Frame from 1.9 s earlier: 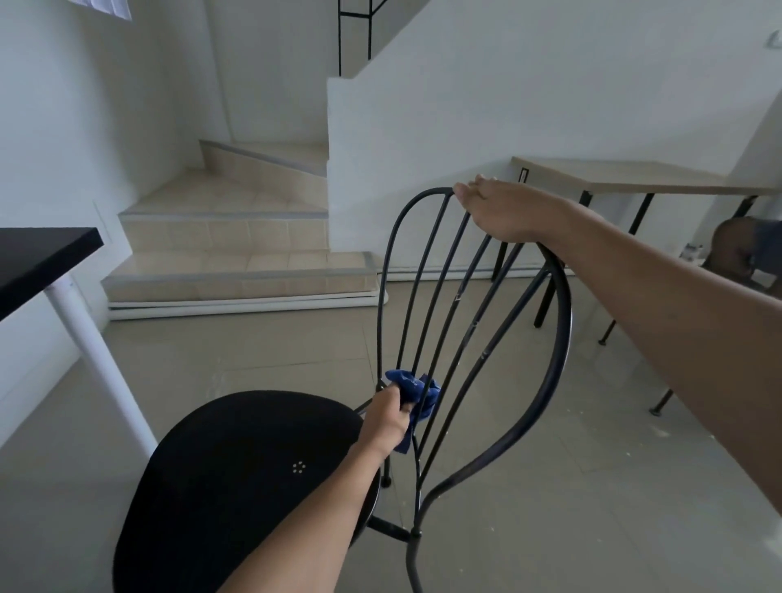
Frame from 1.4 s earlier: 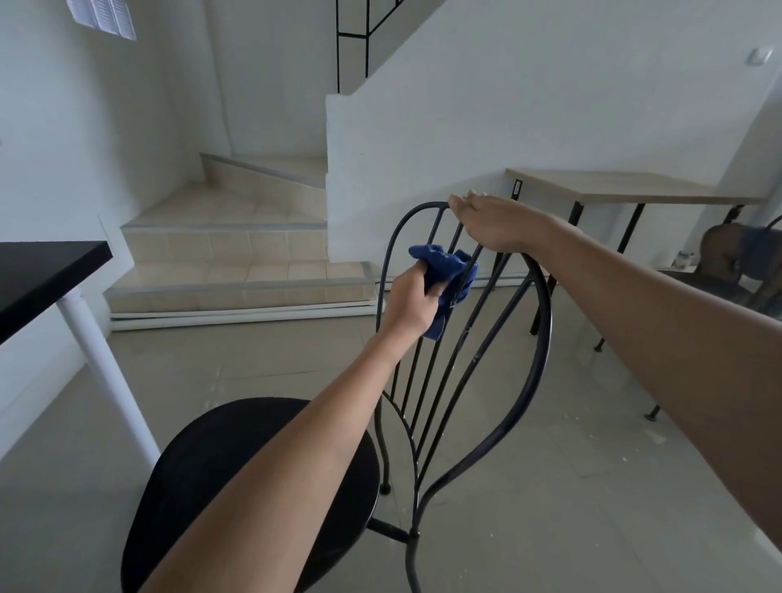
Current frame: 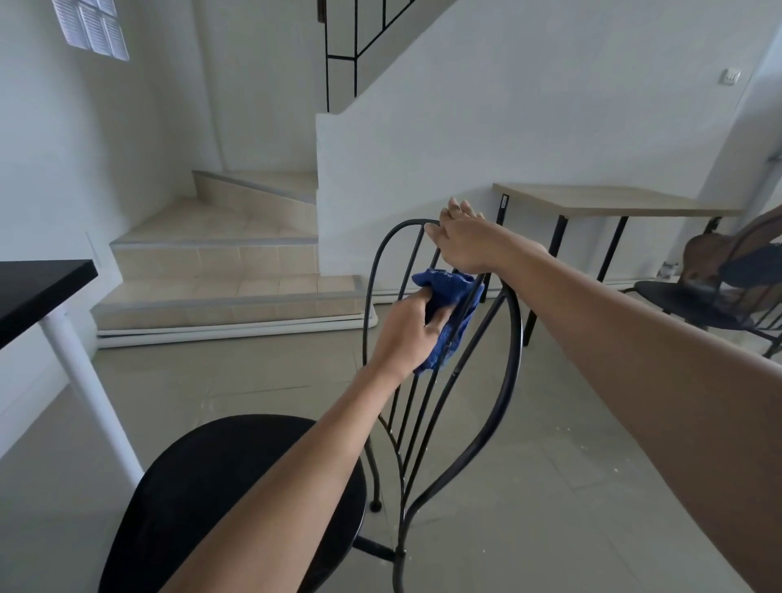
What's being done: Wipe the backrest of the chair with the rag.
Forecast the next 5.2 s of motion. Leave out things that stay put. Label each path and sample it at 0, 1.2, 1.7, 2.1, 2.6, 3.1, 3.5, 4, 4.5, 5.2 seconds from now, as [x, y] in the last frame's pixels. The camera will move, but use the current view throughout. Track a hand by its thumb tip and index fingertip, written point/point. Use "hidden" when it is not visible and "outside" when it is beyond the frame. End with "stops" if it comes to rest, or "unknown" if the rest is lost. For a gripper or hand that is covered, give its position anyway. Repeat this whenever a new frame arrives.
blue rag: [450, 306] [450, 312] [408, 435] [412, 414] [421, 328] [446, 332] [436, 357] [413, 420] [405, 455] [460, 315]
left hand: [449, 302]/[443, 305] [445, 309]/[440, 309] [404, 437]/[405, 431] [409, 412]/[406, 408] [422, 318]/[414, 318] [456, 334]/[445, 328] [439, 369]/[435, 364] [417, 434]/[417, 432] [403, 470]/[412, 475] [463, 321]/[457, 321]
right hand: [435, 228]/[448, 206] [447, 228]/[435, 209] [447, 229]/[433, 210] [446, 226]/[436, 207] [444, 222]/[434, 206] [437, 226]/[434, 211] [445, 224]/[439, 209] [434, 227]/[437, 211] [447, 223]/[440, 207] [456, 228]/[455, 226]

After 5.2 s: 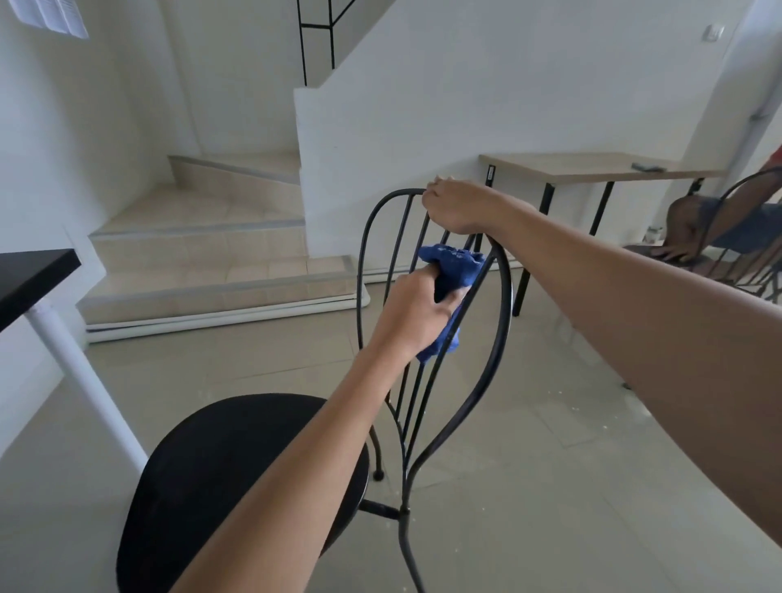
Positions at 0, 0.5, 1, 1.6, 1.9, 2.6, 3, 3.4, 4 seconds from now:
blue rag: [451, 280] [431, 326] [405, 419] [410, 347] [431, 326] [425, 384] [431, 366] [421, 397] [406, 444]
left hand: [454, 286]/[448, 286] [435, 338]/[433, 341] [407, 428]/[406, 435] [422, 345]/[416, 348] [453, 327]/[447, 321] [438, 389]/[433, 407] [439, 374]/[426, 388] [431, 404]/[427, 417] [417, 457]/[411, 462]
right hand: [443, 194]/[442, 194] [444, 197]/[444, 197] [443, 191]/[442, 194] [462, 200]/[460, 192] [446, 219]/[459, 191] [451, 227]/[456, 203] [458, 233]/[447, 211] [447, 228]/[456, 203] [448, 228]/[448, 214]

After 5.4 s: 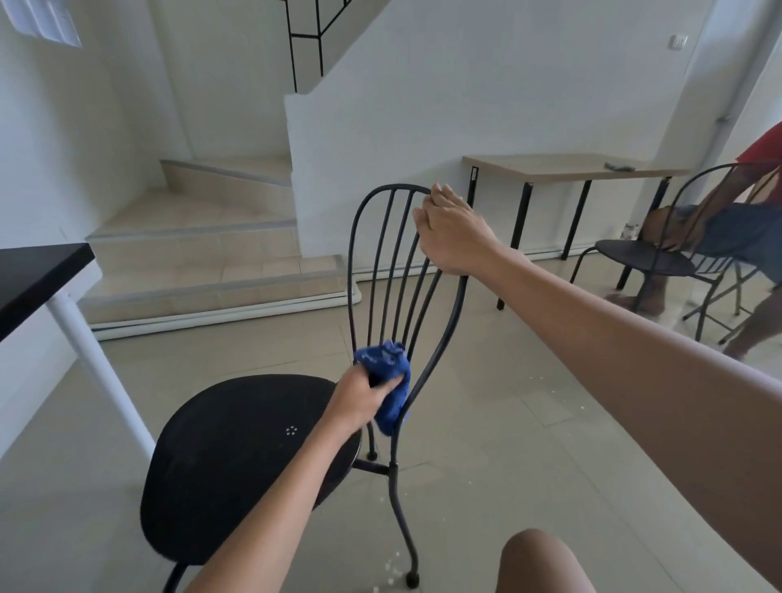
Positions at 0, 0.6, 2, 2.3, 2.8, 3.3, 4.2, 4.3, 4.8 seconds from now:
blue rag: [387, 377] [442, 340] [422, 381] [431, 365] [409, 406] [418, 385] [443, 345] [434, 359] [402, 417]
left hand: [401, 376]/[397, 376] [458, 348]/[443, 357] [426, 380]/[417, 398] [442, 357]/[440, 370] [422, 394]/[417, 411] [428, 374]/[424, 391] [448, 359]/[429, 376] [438, 376]/[424, 391] [411, 417]/[404, 434]

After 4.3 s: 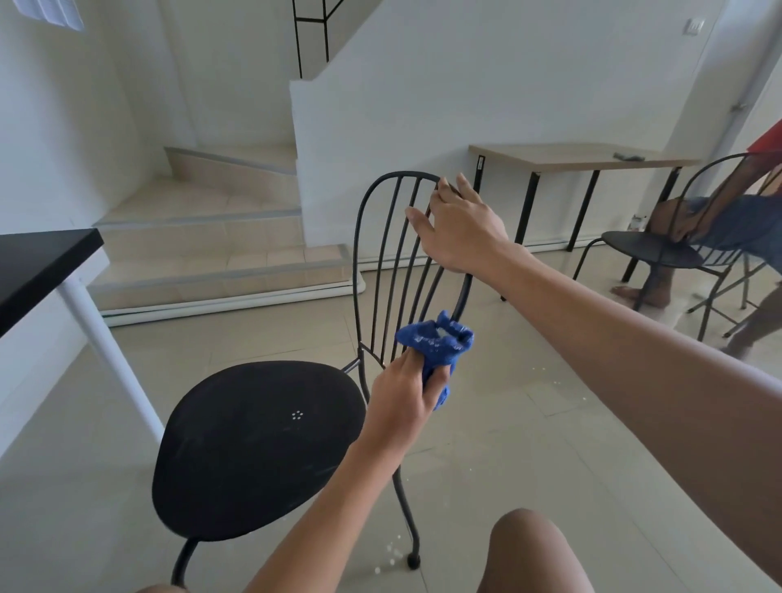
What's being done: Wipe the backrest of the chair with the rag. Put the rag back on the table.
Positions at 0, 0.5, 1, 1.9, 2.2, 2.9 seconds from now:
blue rag: [437, 346] [404, 403] [395, 432] [396, 401] [348, 352] outside
left hand: [442, 362]/[427, 377] [414, 403]/[407, 420] [408, 429]/[397, 446] [419, 399]/[413, 398] [367, 352]/[357, 332] outside
right hand: [413, 208]/[441, 191] [416, 212]/[445, 186] [418, 209]/[447, 183] [410, 218]/[439, 181] [371, 228]/[391, 221] [11, 236]/[31, 237]

